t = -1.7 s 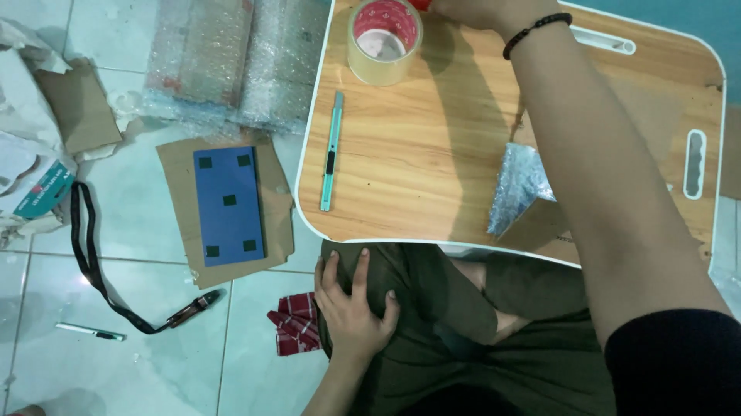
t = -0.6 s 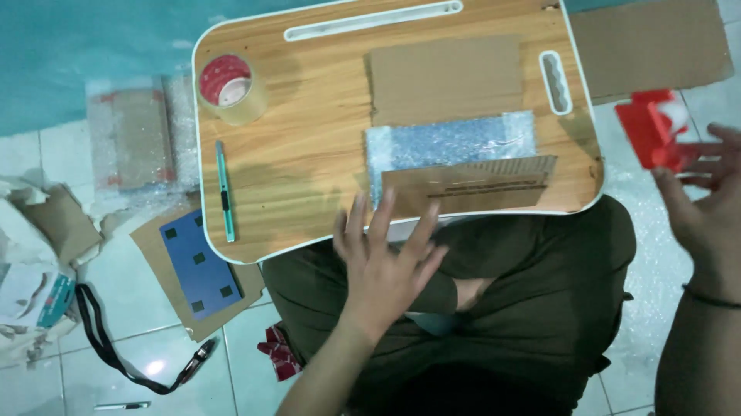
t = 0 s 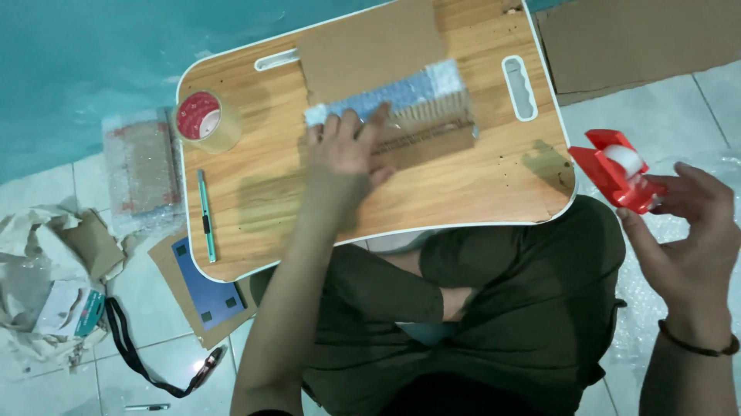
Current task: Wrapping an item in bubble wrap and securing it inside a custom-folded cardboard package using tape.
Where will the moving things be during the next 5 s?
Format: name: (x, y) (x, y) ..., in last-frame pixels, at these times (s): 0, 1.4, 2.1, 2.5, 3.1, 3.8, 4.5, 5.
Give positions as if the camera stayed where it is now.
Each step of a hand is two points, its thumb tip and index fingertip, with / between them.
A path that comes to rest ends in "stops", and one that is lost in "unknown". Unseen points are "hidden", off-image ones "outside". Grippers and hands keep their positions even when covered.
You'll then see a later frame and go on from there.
red tape dispenser: (617, 171) (530, 141) (547, 124) (547, 120) (537, 110) (542, 102) (543, 125) (544, 129)
folded cardboard sheet: (388, 81) (384, 106) stops
bubble-wrapped blue item: (391, 98) (374, 92) stops
wooden lap table: (370, 127) (370, 127) (356, 133) (348, 132) (354, 126) (361, 114) (372, 135) (368, 140)
left hand: (392, 167)/(385, 102) (254, 233)/(211, 218) (200, 236)/(194, 230) (191, 246)/(196, 242) (193, 244)/(187, 239) (203, 228)/(190, 226) (213, 233)/(200, 233) (213, 247)/(196, 247)
right hand: (625, 216)/(687, 168) (540, 172)/(577, 142) (553, 157)/(603, 127) (550, 154)/(605, 125) (547, 147)/(596, 113) (554, 139)/(600, 103) (556, 159)/(602, 120) (556, 159)/(598, 123)

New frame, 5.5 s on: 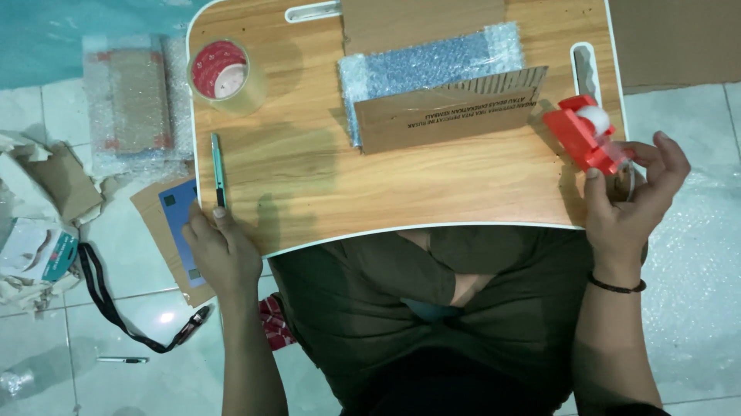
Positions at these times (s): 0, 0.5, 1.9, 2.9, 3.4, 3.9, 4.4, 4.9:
red tape dispenser: (584, 135) (434, 191) (432, 194) (434, 198) (435, 198) (433, 198) (432, 196) (428, 193)
wooden lap table: (405, 110) (385, 109) stops
left hand: (215, 210)/(197, 204) (358, 223)/(326, 191) (420, 213)/(417, 177) (418, 214)/(422, 176) (417, 215)/(422, 181) (417, 213)/(426, 184) (418, 211)/(425, 182) (416, 210)/(424, 178)
right hand: (596, 172)/(658, 134) (464, 212)/(469, 163) (462, 190)/(478, 197) (481, 200)/(492, 212) (487, 200)/(493, 214) (483, 204)/(494, 214) (474, 207)/(487, 206) (492, 184)/(491, 179)

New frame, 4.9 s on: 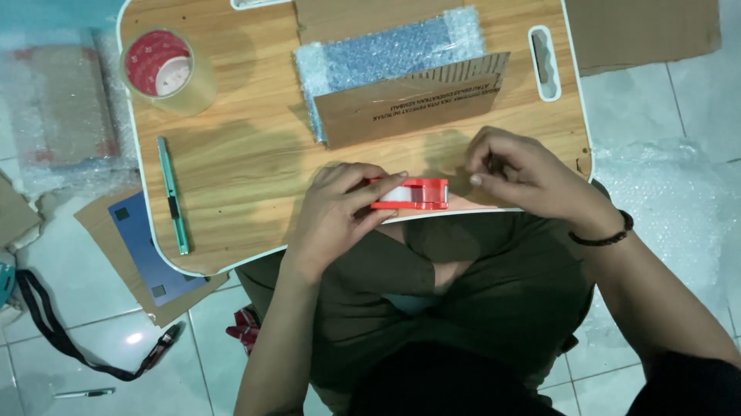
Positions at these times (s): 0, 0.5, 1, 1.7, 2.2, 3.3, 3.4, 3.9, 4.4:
small piece of clear tape: (471, 172) (409, 137) (443, 137) (447, 150) (447, 150) (454, 157) (454, 156) (453, 147) (447, 142)
left hand: (398, 212)/(404, 179) (398, 215)/(400, 163) (397, 215)/(399, 163) (401, 215)/(406, 175) (400, 215)/(407, 176) (394, 215)/(400, 178) (393, 214)/(401, 179) (390, 212)/(398, 178) (390, 211)/(395, 175)
right hand: (474, 180)/(472, 175) (433, 191)/(418, 144) (456, 193)/(445, 148) (466, 194)/(448, 158) (467, 196)/(448, 158) (449, 199)/(458, 164) (449, 198)/(458, 162) (448, 193)/(459, 158) (446, 190)/(449, 150)

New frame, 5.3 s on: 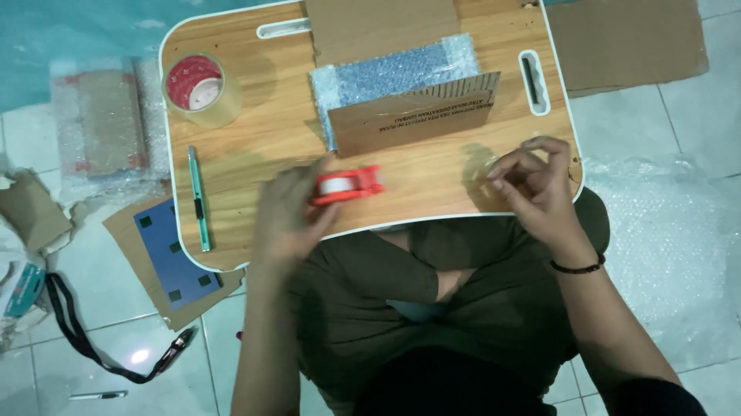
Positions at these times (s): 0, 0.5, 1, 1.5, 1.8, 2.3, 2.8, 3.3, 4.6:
red tape dispenser: (347, 185) (258, 152) stops
folded cardboard sheet: (399, 79) (399, 79) (411, 75) (413, 71) (410, 84) (414, 115) (408, 121) (405, 119) (413, 118)
bubble-wrapped blue item: (395, 73) (395, 73) (413, 79) (416, 71) (415, 90) (411, 127) (406, 136) (410, 131) (430, 132)
small piece of clear tape: (524, 144) (577, 47) hidden hidden hidden (482, 65) (523, 89) (485, 108) (494, 98)
small piece of clear tape: (491, 174) (534, 66) hidden hidden hidden hidden (469, 144) (446, 157) (440, 143)
left hand: (338, 208)/(328, 160) (266, 178)/(218, 120) (388, 129)/(367, 56) (386, 121)/(356, 59) (383, 141)/(361, 85) (409, 180)/(421, 154) (420, 179)/(417, 176) (434, 160)/(429, 149) (427, 144)/(428, 139)
right hand: (496, 181)/(526, 145) (503, 116)/(573, 53) (465, 108)/outside (462, 101)/outside (459, 121)/(483, 21) (457, 161)/(486, 66) (476, 145)/(528, 86) (450, 163)/(487, 107) (456, 146)/(495, 99)

